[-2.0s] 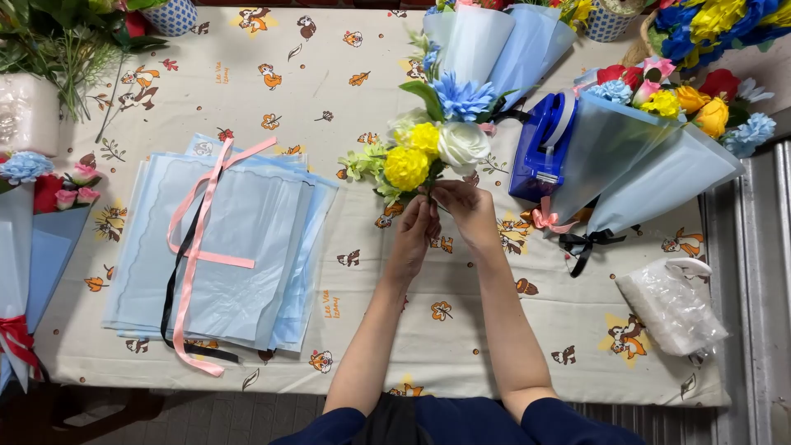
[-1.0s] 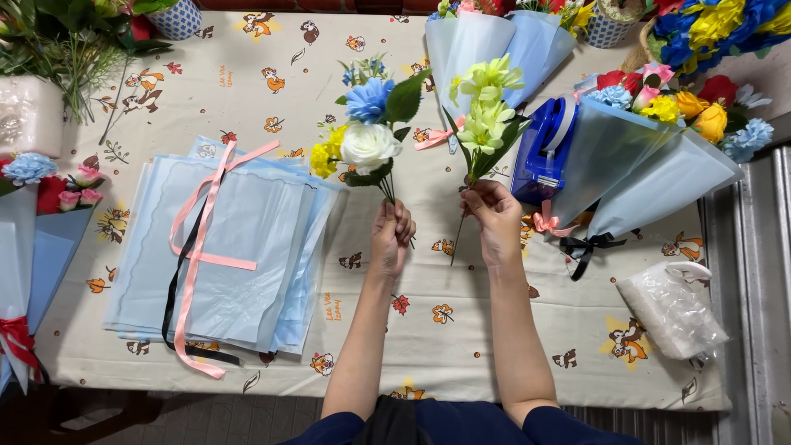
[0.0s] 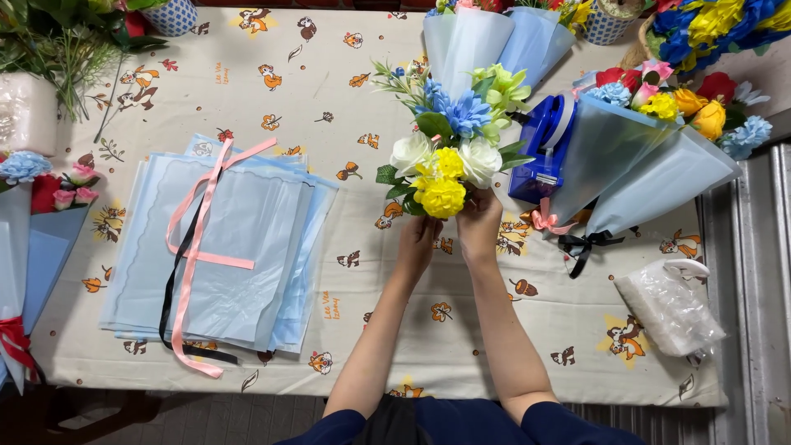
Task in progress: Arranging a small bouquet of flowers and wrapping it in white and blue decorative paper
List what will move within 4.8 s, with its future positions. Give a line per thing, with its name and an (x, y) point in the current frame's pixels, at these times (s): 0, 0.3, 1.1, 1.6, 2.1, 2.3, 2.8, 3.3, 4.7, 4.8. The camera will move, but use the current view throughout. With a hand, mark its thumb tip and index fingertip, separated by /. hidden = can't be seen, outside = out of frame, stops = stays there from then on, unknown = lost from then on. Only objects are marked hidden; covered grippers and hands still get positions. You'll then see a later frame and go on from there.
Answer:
small bouquet of yellow, white and blue flowers: (447, 151) (447, 151) (422, 155) (419, 155) (425, 158) (423, 157) (413, 149) (414, 145) (432, 127) (432, 128)
light green flower sprig: (497, 105) (498, 102) (439, 90) (422, 87) (397, 95) (402, 92) (411, 91) (435, 99) (457, 96) (457, 96)
right hand: (449, 193)/(460, 182) (447, 204)/(456, 184) (438, 199)/(447, 186) (437, 196)/(437, 201) (442, 197)/(440, 198) (444, 214)/(442, 207) (417, 203)/(423, 194) (418, 201)/(422, 196) (422, 190)/(423, 192) (421, 190)/(423, 195)

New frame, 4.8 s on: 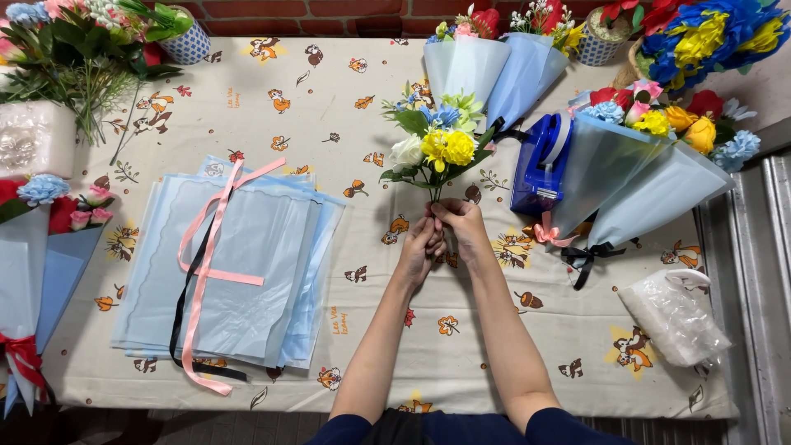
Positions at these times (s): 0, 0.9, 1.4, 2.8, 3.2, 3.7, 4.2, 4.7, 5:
small bouquet of yellow, white and blue flowers: (436, 146) (439, 146) (437, 147) (432, 143) (429, 142) (437, 144) (443, 145) (446, 147) (456, 147)
right hand: (427, 205)/(429, 210) (433, 204)/(431, 208) (439, 207)/(439, 205) (539, 206)/(559, 203) (542, 207)/(563, 201) (533, 205)/(538, 195) (447, 203)/(451, 193) (449, 200)/(454, 195) (446, 205)/(462, 188)

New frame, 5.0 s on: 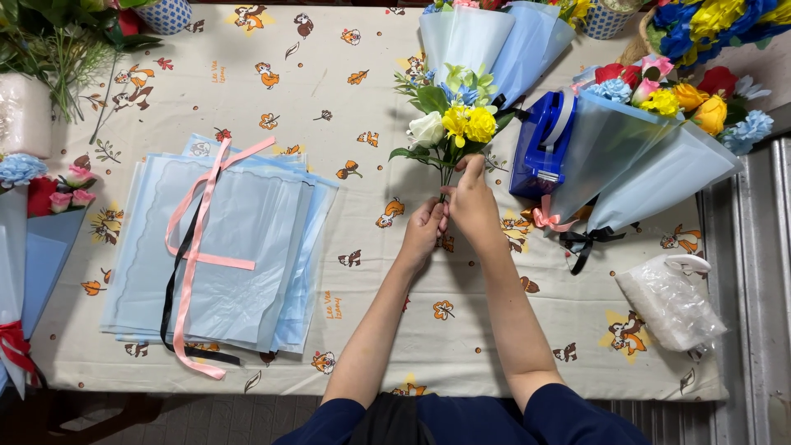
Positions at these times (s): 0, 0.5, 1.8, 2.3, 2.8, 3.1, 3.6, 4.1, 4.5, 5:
small bouquet of yellow, white and blue flowers: (455, 126) (437, 124) (468, 138) (460, 132) (464, 132) (455, 129) (444, 124) (437, 125) (436, 128) (422, 122)
light green flower sprig: (467, 87) (460, 88) (508, 97) (497, 96) (509, 107) (495, 93) (482, 88) (470, 87) (462, 83) (448, 79)
left hand: (442, 202)/(449, 214) (435, 200)/(444, 212) (449, 214)/(454, 229) (445, 211)/(446, 227) (438, 218)/(435, 230) (437, 214)/(438, 225) (428, 204)/(433, 216) (429, 200)/(436, 214) (434, 202)/(443, 203) (426, 202)/(436, 206)
right hand: (443, 188)/(461, 170) (443, 187)/(448, 184) (444, 197)/(439, 199) (441, 202)/(444, 200) (440, 205)/(433, 186) (440, 198)/(443, 184) (430, 196)/(440, 184) (448, 214)/(446, 185) (436, 224)/(429, 195) (431, 214)/(432, 198)

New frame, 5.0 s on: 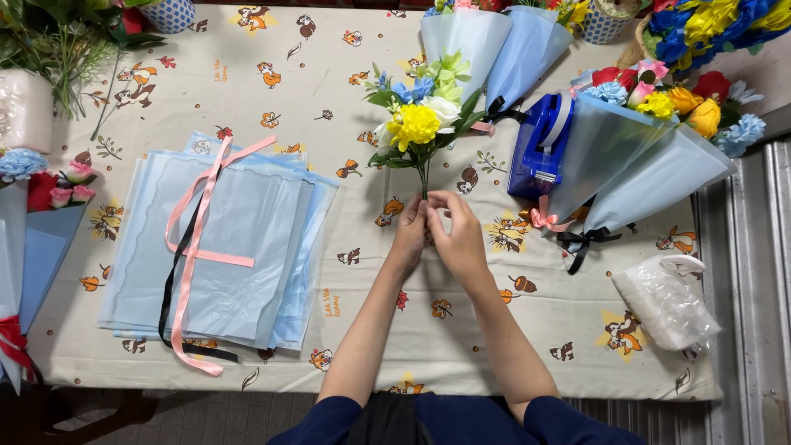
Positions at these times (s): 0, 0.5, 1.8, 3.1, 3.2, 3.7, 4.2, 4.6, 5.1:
small bouquet of yellow, white and blue flowers: (421, 121) (435, 121) (457, 129) (463, 104) stops
light green flower sprig: (447, 79) (454, 76) (463, 56) (494, 63) stops
left hand: (425, 201)/(435, 205) (430, 203)/(441, 210) (438, 207)/(448, 221) (426, 202)/(432, 198) (426, 202)/(432, 198) (426, 204)/(433, 199) (357, 182)/(364, 176) (249, 236)/(235, 212) (289, 228)/(268, 210)
right hand: (430, 211)/(430, 195) (432, 196)/(438, 195) (444, 193)/(448, 206) (453, 168)/(459, 162) (455, 170)/(460, 162) (450, 169)/(462, 159) (450, 167)/(442, 155) (303, 251)/(277, 241) (306, 246)/(300, 244)

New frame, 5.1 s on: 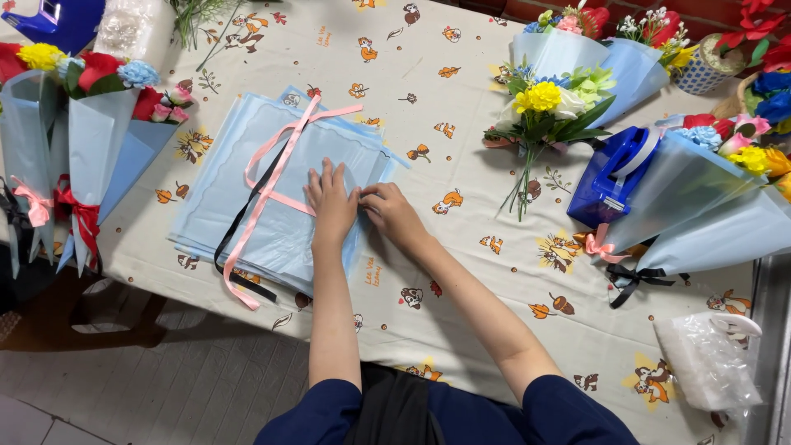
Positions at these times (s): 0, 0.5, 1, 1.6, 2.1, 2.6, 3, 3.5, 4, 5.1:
small bouquet of yellow, white and blue flowers: (546, 114) (546, 114) (546, 114) (546, 114) (546, 114) (560, 106) (577, 94) (520, 114) (475, 132) (482, 136)
light green flower sprig: (591, 87) (591, 87) (591, 87) (591, 87) (591, 87) (600, 66) (635, 44) (562, 72) (501, 99) (518, 104)
translucent white wrapping sheet: (284, 195) (309, 190) (338, 180) (387, 188) (387, 188) (420, 190) (466, 200) stops
left hand: (357, 189)/(342, 168) (355, 186)/(353, 162) (321, 169)/(303, 154) (313, 163)/(299, 154) (449, 202)/(445, 182) (489, 218)/(489, 192) (523, 238)/(530, 215) (466, 198)/(481, 193) (479, 206)/(483, 220) (479, 205)/(479, 220)
right hand: (367, 211)/(363, 207) (376, 193)/(393, 169) (410, 165)/(399, 155) (484, 196)/(477, 183) (534, 178)/(554, 171) (542, 172)/(540, 164) (552, 168)/(548, 163) (499, 182)/(498, 180) (479, 191)/(476, 186) (478, 188)/(470, 193)

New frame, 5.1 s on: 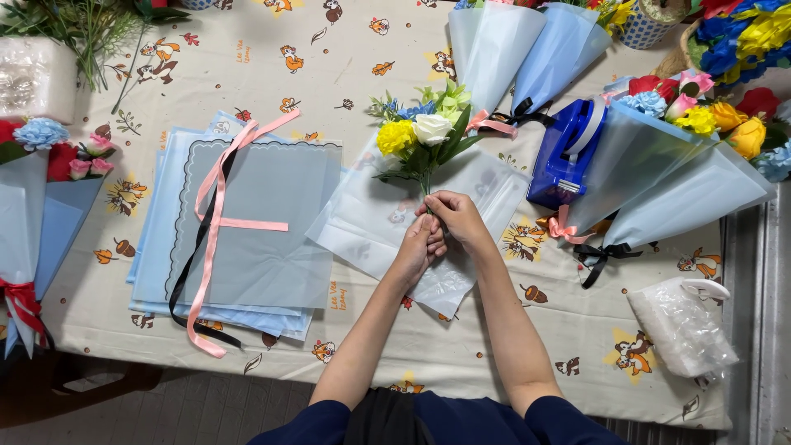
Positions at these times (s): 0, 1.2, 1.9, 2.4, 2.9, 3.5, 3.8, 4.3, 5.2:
small bouquet of yellow, white and blue flowers: (420, 141) (449, 144) (424, 148) (412, 159) (406, 154) (403, 156) (400, 154) stops
light green flower sprig: (450, 103) (419, 84) (386, 108) (400, 110) (396, 106) stops
left hand: (431, 212)/(434, 228) (449, 225)/(457, 234) (398, 217)/(393, 201) (401, 215)/(391, 198) (400, 209)/(389, 191) (411, 210)/(400, 211) (426, 229)/(416, 227) stops
right hand: (425, 197)/(418, 203) (451, 211)/(458, 204) (433, 207)/(439, 203) (432, 215)/(435, 212) (426, 207)/(428, 204) (423, 210)/(429, 209) (421, 210)/(428, 209) stops

